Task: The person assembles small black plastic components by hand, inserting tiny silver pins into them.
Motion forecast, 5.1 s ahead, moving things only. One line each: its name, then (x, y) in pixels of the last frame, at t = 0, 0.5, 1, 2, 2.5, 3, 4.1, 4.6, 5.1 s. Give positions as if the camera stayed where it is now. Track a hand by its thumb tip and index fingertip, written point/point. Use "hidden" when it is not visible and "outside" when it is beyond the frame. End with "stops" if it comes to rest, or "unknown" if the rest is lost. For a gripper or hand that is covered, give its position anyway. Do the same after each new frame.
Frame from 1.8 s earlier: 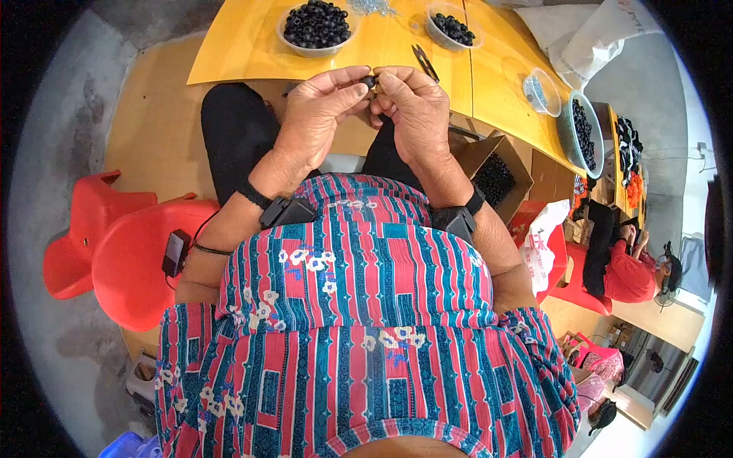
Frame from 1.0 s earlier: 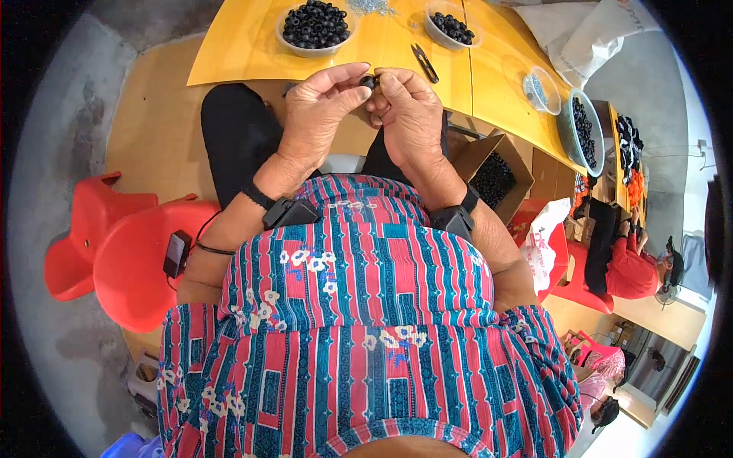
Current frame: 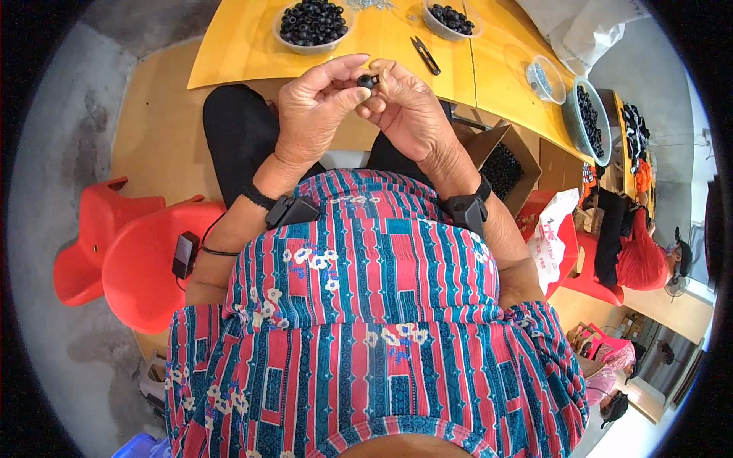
black plastic bead-shaped component: (366, 81) (370, 84) (364, 82) (359, 95) (372, 89) (368, 86) (374, 85) (374, 80) (373, 78)
left hand: (364, 93)/(362, 59) (366, 92)/(366, 62) (360, 90)/(363, 60) (383, 101)/(385, 77) (373, 99)/(378, 78) (368, 96)/(370, 77) (371, 94)/(377, 78) (369, 88)/(377, 73) (371, 87)/(376, 69)
right hand: (390, 68)/(375, 72) (392, 69)/(370, 90) (372, 85)/(362, 95) (367, 99)/(358, 94) (398, 79)/(371, 98) (391, 80)/(370, 97) (380, 90)/(381, 78) (386, 82)/(383, 72) (384, 84)/(384, 72)

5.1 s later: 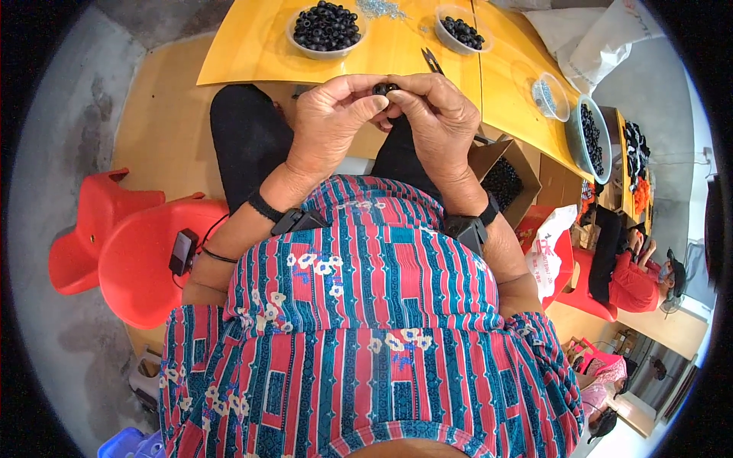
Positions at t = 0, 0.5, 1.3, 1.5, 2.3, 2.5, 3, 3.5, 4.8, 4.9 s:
left hand: (381, 98)/(387, 80) (379, 101)/(384, 82) (379, 106)/(382, 86) (378, 108)/(380, 91) (380, 114)/(378, 94) (381, 111)/(379, 91) (380, 104)/(383, 84) (380, 103)/(381, 83) (375, 98)/(371, 85) (377, 100)/(374, 87)
right hand: (394, 95)/(395, 84) (395, 95)/(392, 87) (395, 93)/(392, 92) (398, 91)/(393, 96) (398, 99)/(387, 109) (394, 98)/(394, 96) (396, 96)/(394, 87) (395, 95)/(391, 85) (399, 83)/(384, 91) (399, 83)/(382, 94)

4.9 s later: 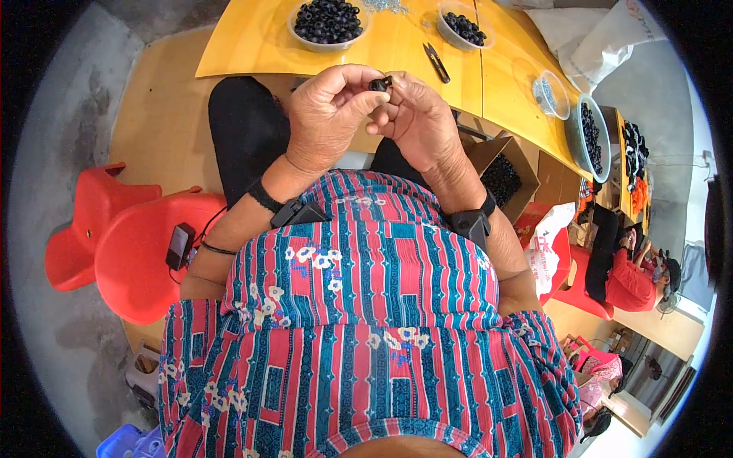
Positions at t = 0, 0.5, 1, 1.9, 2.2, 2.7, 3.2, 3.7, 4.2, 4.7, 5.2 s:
black plastic bead-shaped component: (379, 85) (384, 88) (384, 89) (385, 94) (388, 97) (391, 85) (431, 57) hidden hidden hidden hidden
left hand: (379, 94)/(377, 80) (386, 98)/(379, 59) (387, 101)/(394, 63) (377, 89)/(398, 82) (379, 91)/(400, 85) (384, 87)/(390, 72) (363, 110)/(363, 91) (355, 122)/(356, 105) (322, 119)/(325, 107) (329, 127)/(332, 111) (326, 126)/(329, 110)
right hand: (402, 77)/(384, 88) (409, 81)/(383, 95) (407, 84)/(382, 92) (381, 102)/(378, 98) (383, 102)/(378, 99) (409, 76)/(390, 88) (447, 55)/(431, 55) (470, 59)/(465, 53) (381, 87)/(376, 81) (354, 70)/(342, 55) (346, 69)/(338, 56)

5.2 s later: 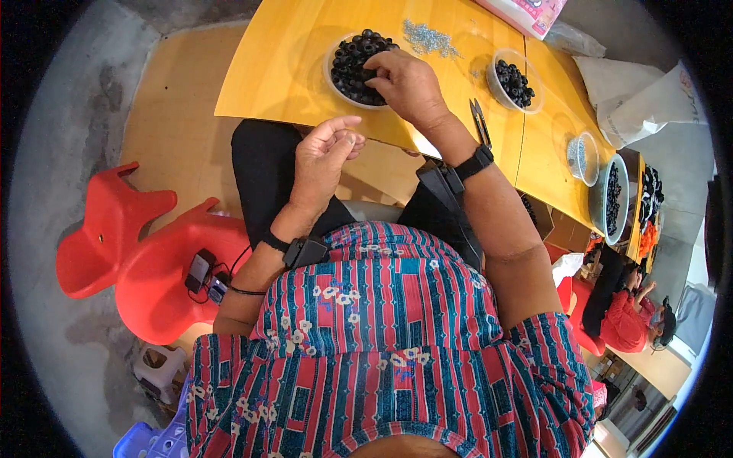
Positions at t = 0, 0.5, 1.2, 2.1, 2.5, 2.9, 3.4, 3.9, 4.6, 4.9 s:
black hollow plastic bead: hidden (371, 145) (357, 137) (357, 121) (387, 107) (386, 105) (392, 110) stops
small black plastic plunger: hidden hidden hidden (390, 84) (397, 99) (418, 107) (414, 105) (409, 104) stops
left hand: (351, 136)/(355, 120) (361, 139)/(372, 129) (347, 133)/(358, 128) (350, 123)/(355, 114) (371, 104)/(382, 96) (372, 101)/(383, 96) (377, 104)/(385, 102) (370, 99)/(383, 98) (373, 99)/(387, 89) (378, 105)/(388, 88)
right hand: (375, 80)/(370, 67) (375, 153)/(375, 142) (397, 71)/(400, 62) (396, 85)/(394, 85) (405, 103)/(397, 96) (422, 110)/(416, 103) (414, 114)/(413, 102) stops

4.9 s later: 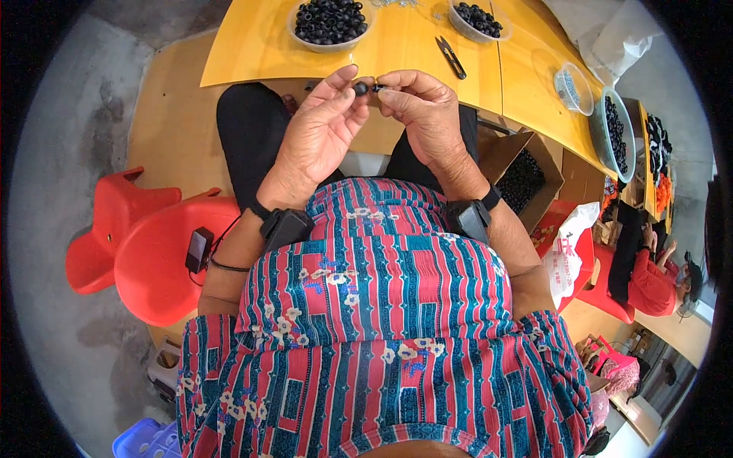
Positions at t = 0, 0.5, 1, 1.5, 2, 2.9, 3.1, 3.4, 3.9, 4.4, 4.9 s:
black hollow plastic bead: (361, 88) (363, 85) (360, 86) (364, 84) (361, 108) (414, 121) (416, 108) (413, 121) (412, 136) (379, 121) (387, 118)
small black plastic plunger: (378, 87) (377, 86) (376, 86) (386, 81) (445, 69) hidden hidden hidden hidden hidden hidden
left hand: (345, 90)/(354, 71) (351, 91)/(359, 73) (352, 92)/(354, 72) (355, 93)/(354, 64) (354, 115)/(353, 90) (407, 123)/(411, 102) (407, 112)/(414, 90) (406, 123)/(411, 103) (407, 138)/(411, 119) (366, 120)/(375, 105) (374, 120)/(379, 105)
right hand: (383, 95)/(380, 81) (383, 92)/(379, 79) (382, 94)/(379, 83) (391, 86)/(387, 76) (457, 56)/(442, 53) (405, 47)/(408, 28) (421, 62)/(424, 49) (423, 70)/(428, 60) (365, 77)/(363, 60) (373, 82)/(378, 52) (374, 84)/(380, 79)

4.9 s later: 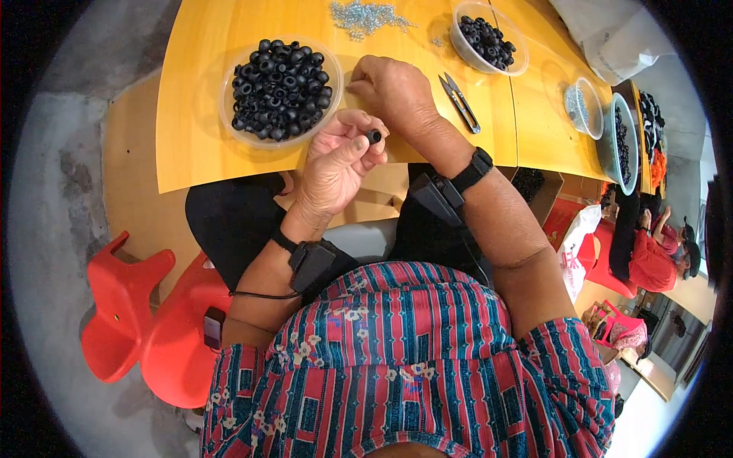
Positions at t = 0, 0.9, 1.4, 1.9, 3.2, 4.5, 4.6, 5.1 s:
black hollow plastic bead: (373, 136) (390, 113) (386, 107) (376, 107) (379, 112) (387, 117) (387, 119) hidden
left hand: (361, 141)/(365, 121) (389, 119)/(391, 106) (379, 112)/(380, 103) (366, 106)/(371, 92) (376, 124)/(372, 91) (393, 127)/(389, 109) stops
right hand: (356, 88)/(362, 80) (396, 107)/(393, 117) (394, 112)/(388, 108) (406, 106)/(400, 109) (402, 117)/(401, 118) (398, 121)/(408, 117) stops

